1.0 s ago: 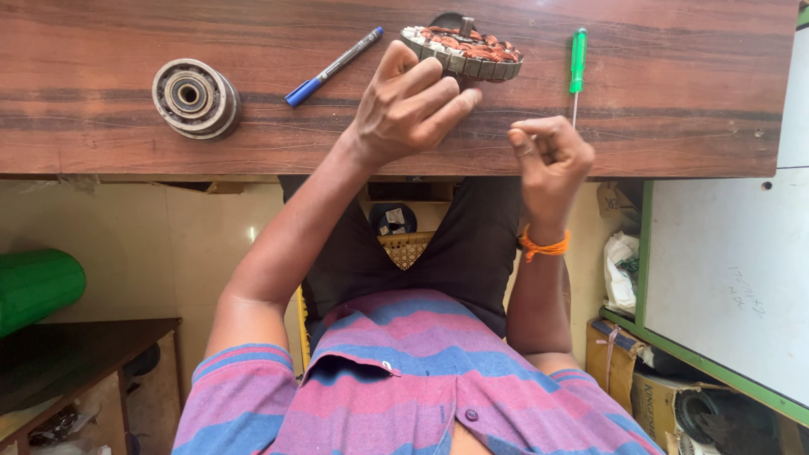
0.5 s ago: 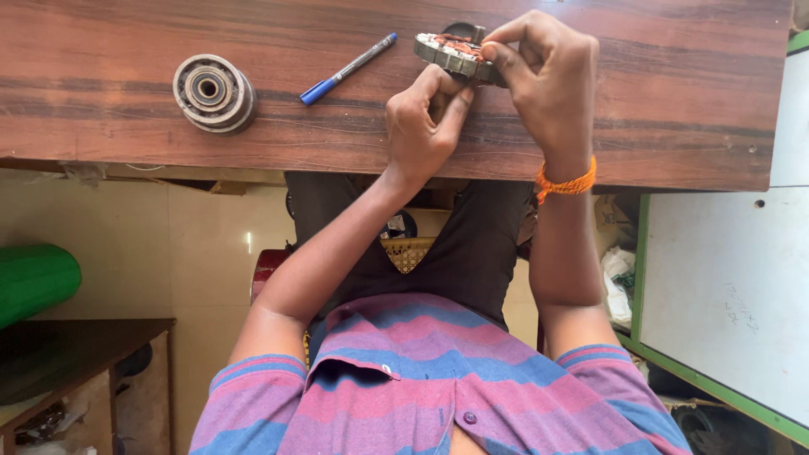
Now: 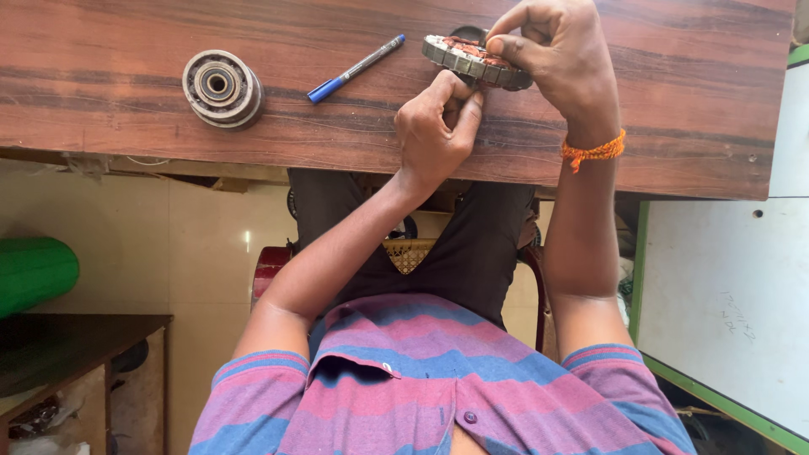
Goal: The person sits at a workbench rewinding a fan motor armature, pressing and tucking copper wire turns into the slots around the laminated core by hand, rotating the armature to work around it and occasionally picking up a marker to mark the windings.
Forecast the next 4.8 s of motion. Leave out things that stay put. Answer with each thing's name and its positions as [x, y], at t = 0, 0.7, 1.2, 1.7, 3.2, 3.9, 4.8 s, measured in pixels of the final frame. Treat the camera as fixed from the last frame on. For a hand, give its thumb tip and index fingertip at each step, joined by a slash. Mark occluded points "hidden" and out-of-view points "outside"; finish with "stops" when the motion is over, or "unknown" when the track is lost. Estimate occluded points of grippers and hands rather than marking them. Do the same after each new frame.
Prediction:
fan motor armature with copper windings: [475, 61] [493, 66] [489, 68] [487, 63] [486, 75] [473, 67] [482, 68]
left hand: [477, 95]/[466, 102] [491, 93]/[521, 21] [475, 108]/[507, 33] [483, 85]/[485, 46] [468, 111]/[490, 52] [471, 121]/[468, 111] [475, 98]/[485, 40]
right hand: [489, 36]/[491, 35] [534, 26]/[537, 27] [561, 47]/[560, 52] [526, 48]/[529, 54] [481, 135]/[479, 133] [499, 134]/[507, 132] [503, 35]/[504, 30]

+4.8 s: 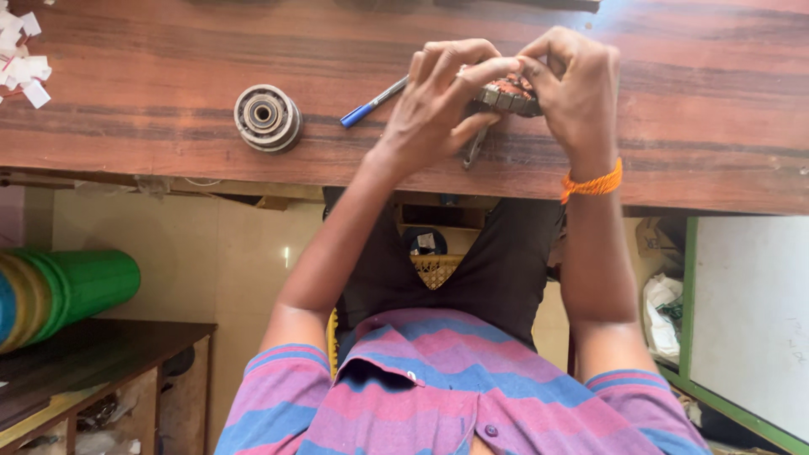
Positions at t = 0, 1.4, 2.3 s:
fan motor armature with copper windings: [503, 91] [494, 19] [509, 28]
left hand: [497, 120]/[504, 67] [478, 72]/[468, 32] [506, 93]/[527, 49]
right hand: [524, 60]/[525, 55] [585, 59]/[592, 72] [557, 56]/[562, 75]

